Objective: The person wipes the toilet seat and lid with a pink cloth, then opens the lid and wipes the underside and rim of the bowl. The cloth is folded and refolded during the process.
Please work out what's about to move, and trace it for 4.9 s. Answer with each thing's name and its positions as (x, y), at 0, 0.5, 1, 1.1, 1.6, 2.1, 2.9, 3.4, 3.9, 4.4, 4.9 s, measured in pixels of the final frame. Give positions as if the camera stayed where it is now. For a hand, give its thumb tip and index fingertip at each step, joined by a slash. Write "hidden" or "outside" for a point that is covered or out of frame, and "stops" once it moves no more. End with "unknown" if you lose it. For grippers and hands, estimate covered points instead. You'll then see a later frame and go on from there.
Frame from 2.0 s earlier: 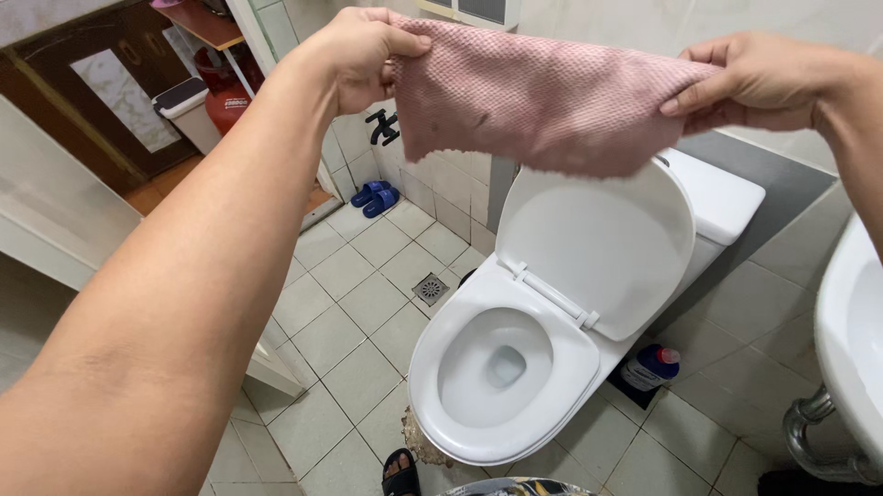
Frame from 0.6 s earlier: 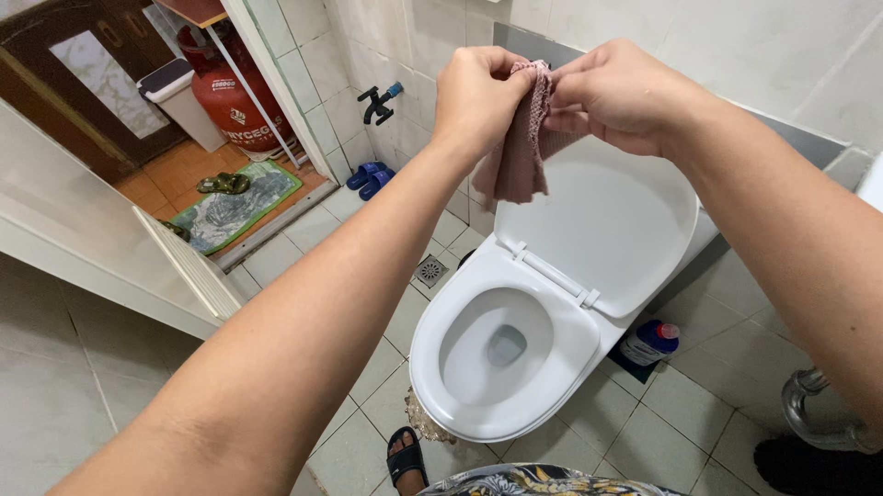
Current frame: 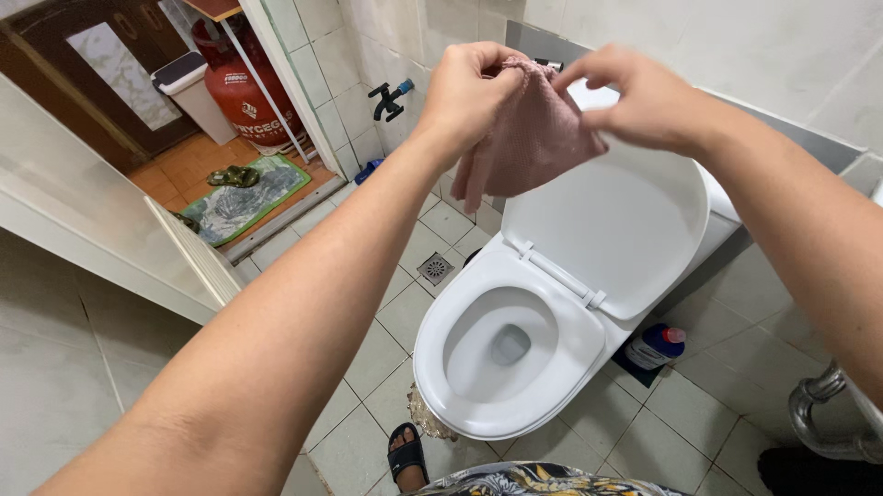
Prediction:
pink cloth: (528, 135) (539, 175) (532, 257) (519, 287) (549, 339) (571, 296) (568, 293) (524, 265) (452, 293) (440, 315) (465, 277)
left hand: (513, 75)/(522, 73) (481, 112)/(483, 122) (493, 208)/(496, 218) (511, 237)/(511, 241) (537, 303)/(539, 301) (521, 290)/(520, 279) (414, 249)/(403, 246) (391, 282)/(394, 291) (374, 310)/(376, 314) (380, 321)/(382, 322) (395, 315)/(399, 318)
right hand: (581, 129)/(558, 96) (584, 146)/(583, 134) (560, 265)/(580, 219) (553, 299)/(572, 276) (559, 336)/(553, 328) (580, 291)/(576, 284) (578, 287)/(575, 285) (507, 276)/(506, 268) (433, 307)/(427, 291) (425, 337)/(430, 320) (443, 286)/(448, 267)

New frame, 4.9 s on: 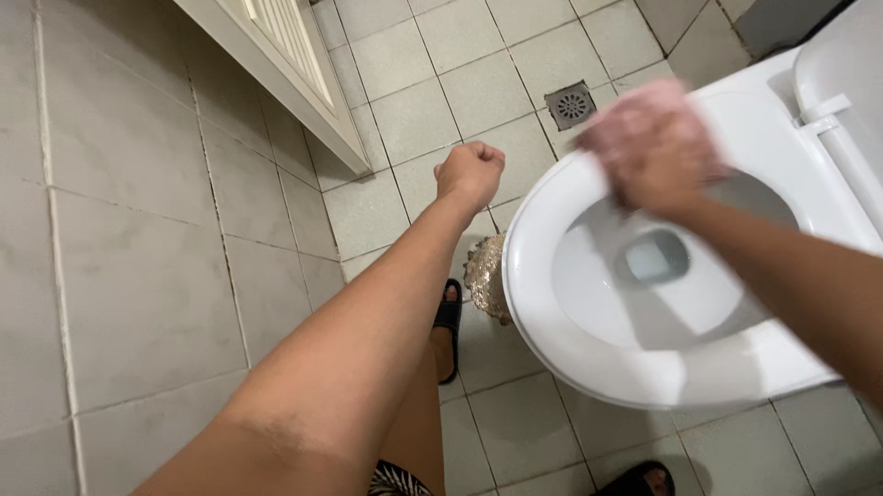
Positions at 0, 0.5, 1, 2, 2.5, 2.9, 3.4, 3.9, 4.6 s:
pink cloth: (651, 141) (551, 301) (676, 385) (827, 228) (700, 151) (558, 196) (869, 391) outside (821, 467)
left hand: (499, 155)/(501, 164) (533, 196)/(530, 196) (589, 304)/(562, 273) (666, 279)/(643, 240) (607, 191)/(589, 157) (550, 51)/(532, 28) outside outside (822, 401)/(785, 370)
right hand: (604, 139)/(623, 110) (532, 347)/(517, 297) (656, 421)/(631, 371) (756, 262)/(786, 211) (669, 204)/(670, 122) (584, 194)/(550, 167) outside outside outside/(835, 447)

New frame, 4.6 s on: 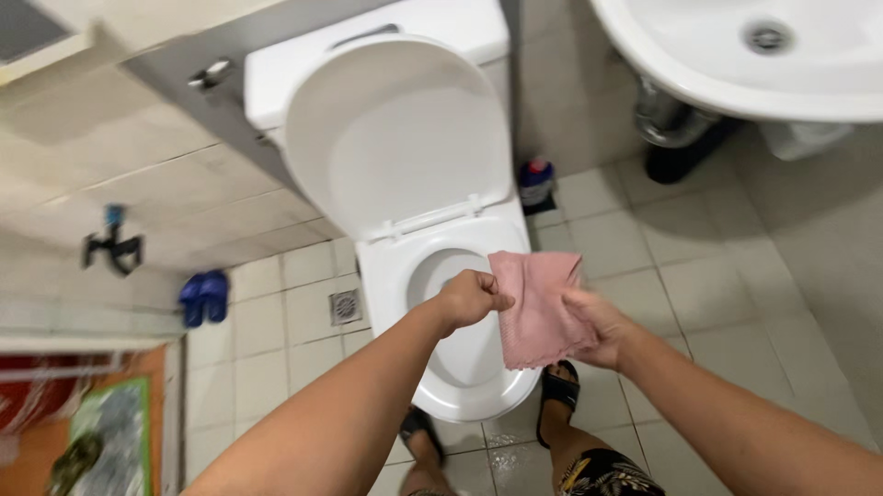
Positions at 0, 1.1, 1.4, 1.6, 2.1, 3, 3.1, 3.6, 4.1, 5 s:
pink cloth: (541, 307) (502, 250) (505, 297) (509, 312) (507, 361) (447, 381) (484, 345) (507, 248) (492, 243) (505, 235)
left hand: (512, 303)/(501, 309) (433, 280)/(422, 266) (448, 284)/(437, 269) (451, 287)/(440, 272) (451, 297)/(440, 284) (409, 315)/(405, 308) (413, 314)/(410, 306) (457, 264)/(457, 262) (470, 254)/(457, 248) (446, 248)/(441, 237)
right hand: (557, 281)/(537, 291) (497, 267)/(482, 258) (508, 323)/(489, 308) (512, 335)/(495, 319) (495, 386)/(489, 354) (447, 391)/(443, 374) (482, 366)/(488, 350) (500, 252)/(507, 236) (488, 264)/(491, 222) (487, 254)/(488, 222)

